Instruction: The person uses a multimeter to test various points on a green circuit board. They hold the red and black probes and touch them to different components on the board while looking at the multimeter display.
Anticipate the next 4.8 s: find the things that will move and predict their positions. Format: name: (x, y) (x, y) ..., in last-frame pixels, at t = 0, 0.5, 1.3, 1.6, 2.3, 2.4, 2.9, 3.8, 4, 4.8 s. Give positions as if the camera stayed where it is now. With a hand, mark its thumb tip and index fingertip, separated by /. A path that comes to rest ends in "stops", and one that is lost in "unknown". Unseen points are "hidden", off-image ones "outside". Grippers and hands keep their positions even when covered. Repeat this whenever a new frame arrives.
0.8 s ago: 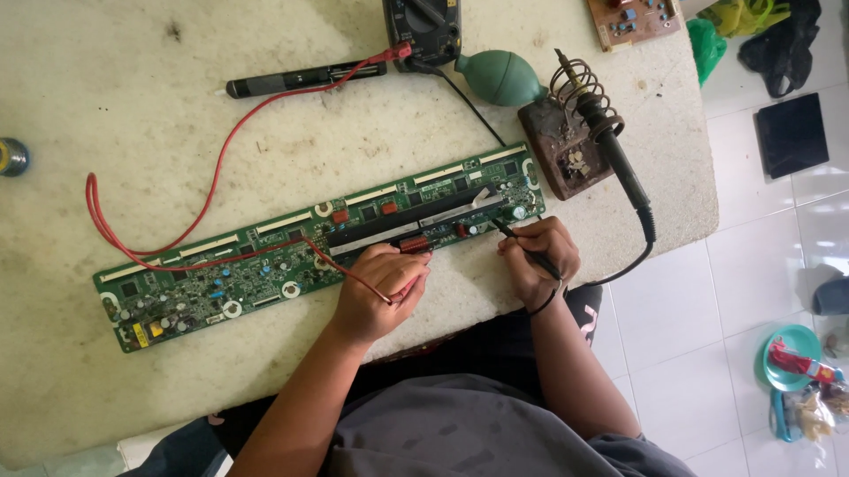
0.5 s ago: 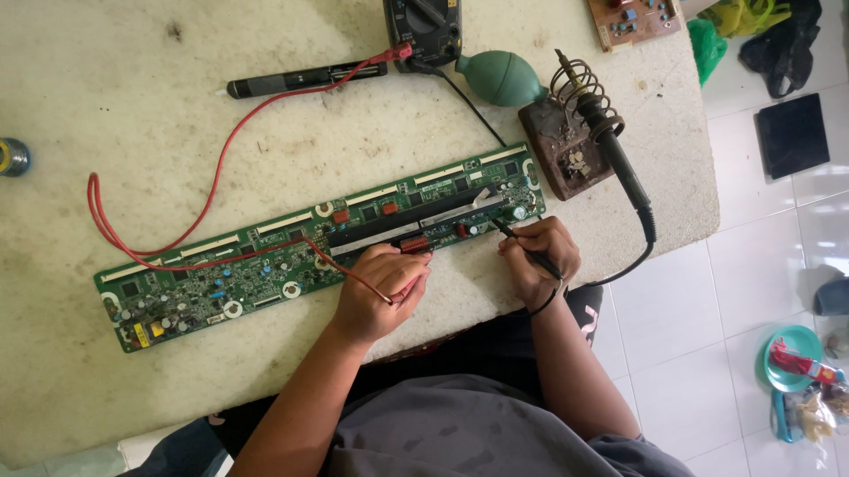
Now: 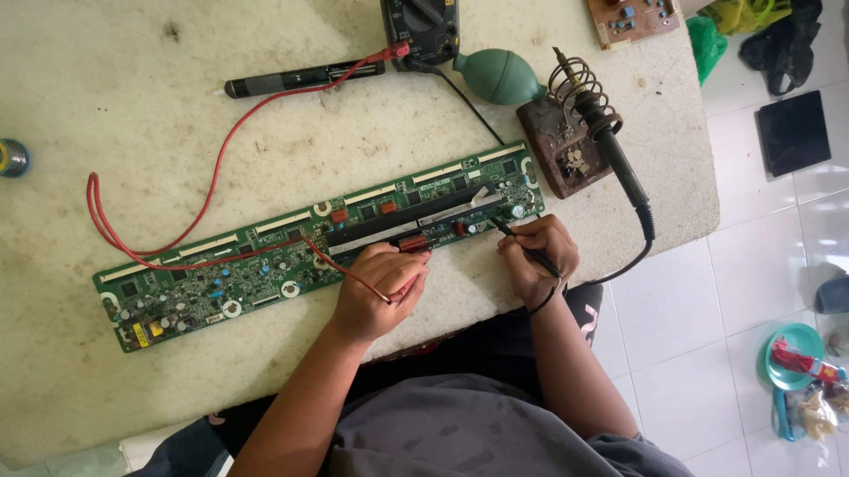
red multimeter probe: (410, 277) (358, 296) (341, 300) stops
left hand: (427, 269)/(428, 270) (377, 281)/(380, 287) (354, 278)/(359, 286) (354, 276)/(358, 283) (354, 277)/(360, 282) (355, 278)/(360, 283) (355, 278)/(360, 285) (362, 282)/(359, 294) (362, 282)/(359, 290) (359, 282)/(358, 297)

